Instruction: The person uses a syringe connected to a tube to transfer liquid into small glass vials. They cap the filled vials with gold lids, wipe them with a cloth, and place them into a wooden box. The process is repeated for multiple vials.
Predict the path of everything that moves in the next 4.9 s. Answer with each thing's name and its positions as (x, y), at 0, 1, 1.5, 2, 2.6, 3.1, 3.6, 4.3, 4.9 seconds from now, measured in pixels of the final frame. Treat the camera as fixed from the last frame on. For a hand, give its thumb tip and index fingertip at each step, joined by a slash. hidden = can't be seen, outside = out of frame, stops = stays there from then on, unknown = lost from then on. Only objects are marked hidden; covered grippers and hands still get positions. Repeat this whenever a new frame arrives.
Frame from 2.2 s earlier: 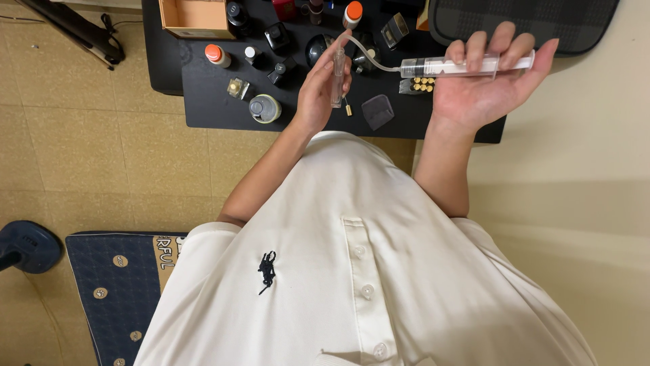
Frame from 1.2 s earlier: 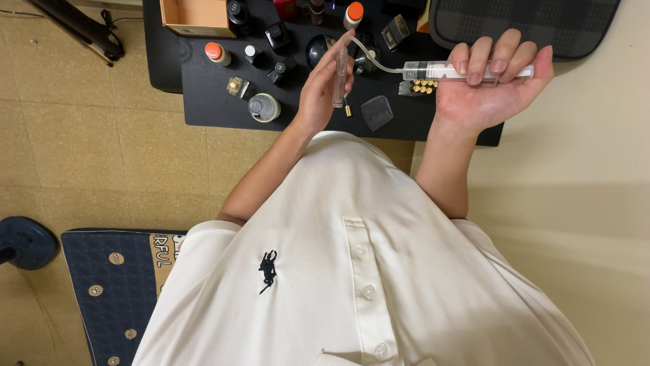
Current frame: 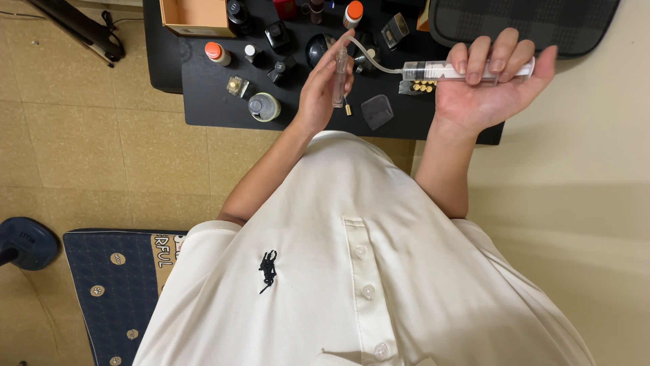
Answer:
right hand: (556, 52)/(507, 78) (550, 49)/(507, 78) (551, 49)/(508, 78) (557, 52)/(506, 77) (546, 43)/(504, 75) (549, 41)/(504, 74) (546, 42)/(502, 75) (549, 43)/(505, 75) (557, 47)/(511, 78)

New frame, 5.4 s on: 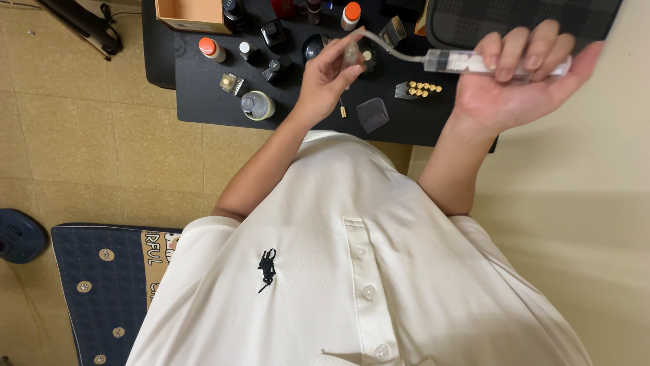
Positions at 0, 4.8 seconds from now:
small clear glass vial: (352, 55) (356, 14)
left hand: (361, 68)/(359, 31) (366, 30)/outside

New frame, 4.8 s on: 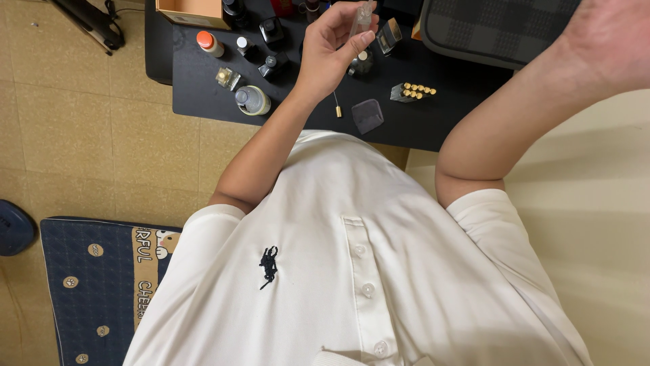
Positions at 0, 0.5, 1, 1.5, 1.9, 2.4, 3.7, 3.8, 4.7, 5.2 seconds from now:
clear plastic syringe with tube: hidden hidden (581, 5) (554, 21) (554, 21) (561, 21) (561, 31) (562, 34) (578, 52) (568, 55)
small clear glass vial: (362, 20) (362, 24) (357, 37) (352, 51) (351, 53) (352, 51) (356, 53) (357, 53) (367, 61) (369, 65)
left hand: (370, 35)/(370, 6) (371, 39)/(370, 10) (365, 50)/(365, 25) (360, 62)/(360, 39) (360, 64)/(359, 42) (361, 63)/(361, 40) (365, 65)/(364, 42) (365, 65)/(364, 43) (375, 72)/(376, 50) (376, 76)/(378, 55)

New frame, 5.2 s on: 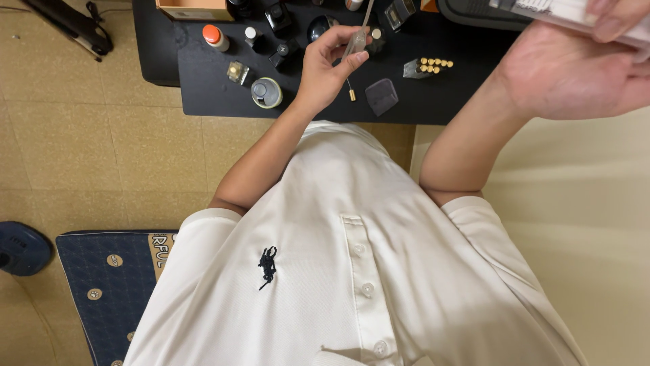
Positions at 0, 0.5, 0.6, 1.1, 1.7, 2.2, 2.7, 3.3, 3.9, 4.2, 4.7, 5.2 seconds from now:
clear plastic syringe with tube: (571, 11) (568, 17) (568, 17) (565, 18) (483, 49) (439, 65) (417, 90) (416, 94) (418, 95) (421, 94) (429, 95) (449, 102)
small clear glass vial: (356, 43) (361, 44) (361, 44) (360, 45) (356, 51) (347, 74) (345, 83) (341, 84) (345, 80) (350, 76) (358, 77) (358, 77)
left hand: (365, 55)/(365, 31) (367, 56)/(369, 33) (368, 57)/(368, 34) (367, 57)/(369, 33) (361, 63)/(363, 43) (346, 85)/(347, 72) (344, 95)/(345, 84) (339, 98)/(340, 87) (341, 100)/(341, 80) (343, 91)/(343, 80) (347, 83)/(347, 77) (376, 78)/(376, 74)
right hand: outside/(629, 43) outside/(629, 44) outside/(636, 39) outside/(633, 41) (611, 41)/(604, 24) (468, 65)/(479, 48) (443, 95)/(448, 83) (442, 101)/(446, 88) (444, 102)/(449, 90) (446, 102)/(452, 89) (455, 102)/(461, 91) (474, 116)/(482, 104)

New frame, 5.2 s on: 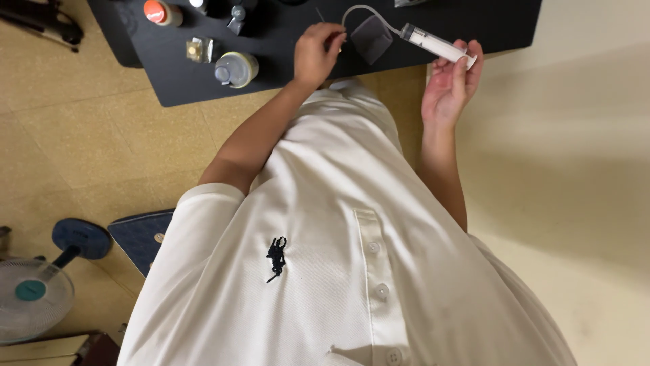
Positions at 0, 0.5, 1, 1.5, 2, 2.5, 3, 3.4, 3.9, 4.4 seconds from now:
clear plastic syringe with tube: (436, 45) (439, 63) (419, 66) (391, 61) (370, 53) (363, 48) (361, 60) stops
small clear glass vial: (307, 52) (307, 52) (307, 52) (307, 52) (307, 52) (307, 52) (252, 77) (248, 82) (223, 91) (236, 128)
gold spray cap with dip tube: (307, 58) (307, 58) (307, 58) (307, 58) (307, 58) (307, 58) (255, 77) (236, 92) (186, 152) (183, 248)
left hand: (342, 34)/(341, 30) (363, 40)/(361, 38) (355, 40)/(352, 38) (345, 35)/(342, 34) (334, 41)/(333, 34) (262, 75)/(260, 54) (277, 85)/(271, 67) (277, 80)/(269, 68) (275, 71)/(262, 55) (288, 91)/(275, 71)
right hand: (465, 60)/(475, 42) (458, 74)/(468, 63) (424, 80)/(434, 72) (393, 84)/(399, 76) (369, 78)/(371, 69) (364, 76)/(363, 67) (306, 92)/(292, 77) (300, 85)/(296, 80) (335, 54)/(330, 48) (325, 84)/(317, 82)

